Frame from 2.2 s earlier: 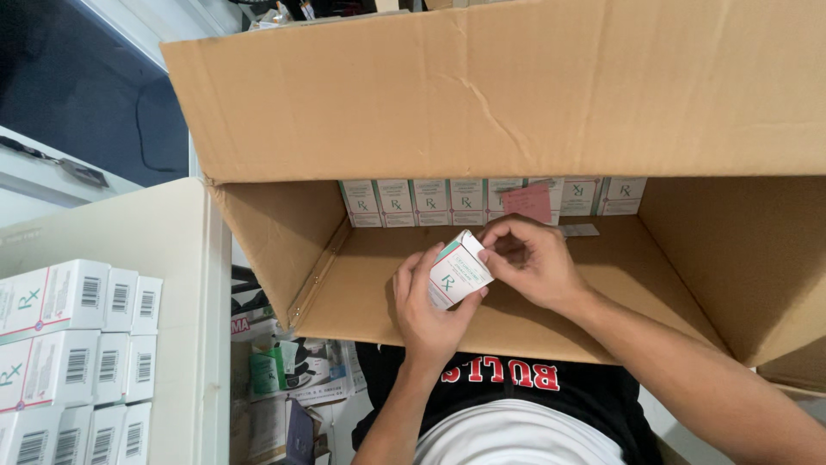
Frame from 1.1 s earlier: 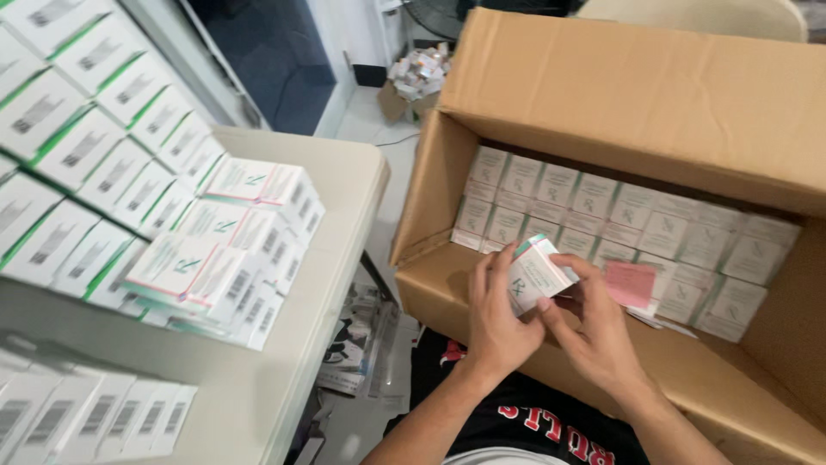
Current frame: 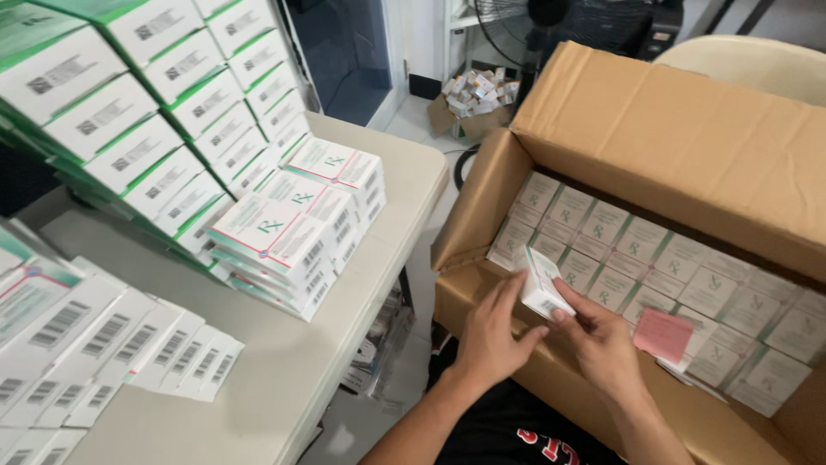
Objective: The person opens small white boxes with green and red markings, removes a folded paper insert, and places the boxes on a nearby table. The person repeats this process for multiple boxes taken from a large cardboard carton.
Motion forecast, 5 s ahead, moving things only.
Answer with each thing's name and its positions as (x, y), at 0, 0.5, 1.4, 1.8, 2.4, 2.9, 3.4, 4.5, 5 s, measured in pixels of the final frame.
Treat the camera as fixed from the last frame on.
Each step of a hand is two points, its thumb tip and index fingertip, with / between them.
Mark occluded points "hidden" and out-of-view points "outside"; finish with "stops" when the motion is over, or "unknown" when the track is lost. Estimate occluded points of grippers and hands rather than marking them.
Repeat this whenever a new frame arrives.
small white Rx box with green and red markings: (543, 284) (344, 167) hidden hidden hidden hidden hidden hidden hidden
small white Rx box with green and red markings: (711, 284) (711, 284) (711, 284) (708, 274) (705, 314) (647, 318) (637, 336) (649, 353) (649, 360)
left hand: (543, 323)/(518, 265) (533, 322)/(523, 293) (629, 308)/(648, 265) (626, 323)/(648, 275) (690, 324)/(691, 271) (636, 313)/(617, 265) (626, 331)/(601, 301) (645, 388)/(681, 334) (660, 402)/(678, 341)
right hand: (554, 309)/(556, 278) (394, 204)/(369, 167) (642, 371)/(629, 343) (696, 287)/(743, 249) (747, 311)/(757, 289) (663, 373)/(710, 308) (685, 365)/(704, 327) (679, 375)/(691, 334) (696, 386)/(706, 351)

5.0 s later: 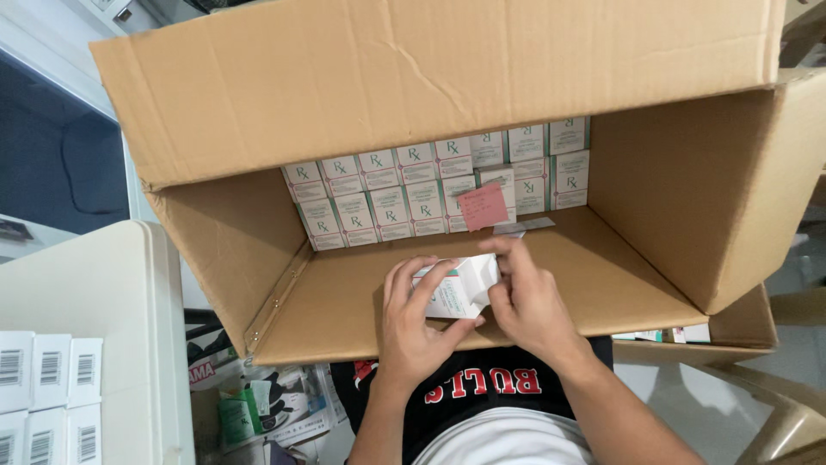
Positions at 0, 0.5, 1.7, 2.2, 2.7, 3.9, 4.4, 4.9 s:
small white Rx box with green and red markings: (452, 288) (434, 282) (434, 275) (430, 271) (424, 274) (423, 270) (412, 282) (413, 286)
left hand: (477, 320)/(453, 263) (465, 309)/(447, 263) (455, 302)/(463, 261) (451, 301)/(442, 272) (446, 297)/(440, 263) (451, 295)/(432, 267) (449, 296)/(429, 276) (453, 297)/(423, 281)
right hand: (498, 280)/(487, 245) (470, 297)/(459, 282) (479, 267)/(476, 263) (475, 262)/(475, 260) (475, 262)/(472, 260) (470, 283)/(470, 261) (458, 296)/(458, 274) (459, 295)/(459, 273)

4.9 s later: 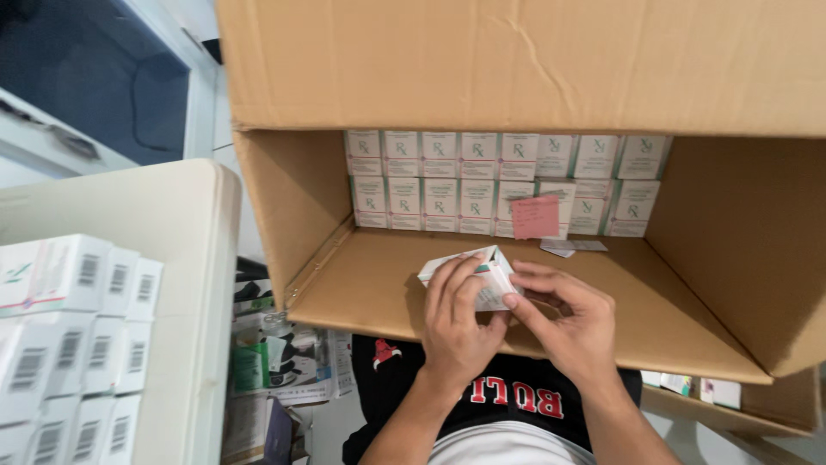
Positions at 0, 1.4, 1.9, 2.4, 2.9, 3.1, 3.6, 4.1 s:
small white Rx box with green and red markings: (470, 279) outside outside outside outside outside hidden hidden
left hand: (504, 298)/(482, 276) (132, 268)/outside (19, 285)/outside (9, 269)/outside (201, 239)/(66, 224) (463, 256)/(454, 239) (512, 250)/(507, 236) (537, 238)/(522, 187)
right hand: (512, 297)/(515, 275) (473, 322)/(467, 289) (467, 331)/(462, 295) (459, 333)/(456, 295) (482, 325)/(477, 289) (498, 330)/(486, 306) (577, 228)/(570, 207) (557, 215)/(556, 177)

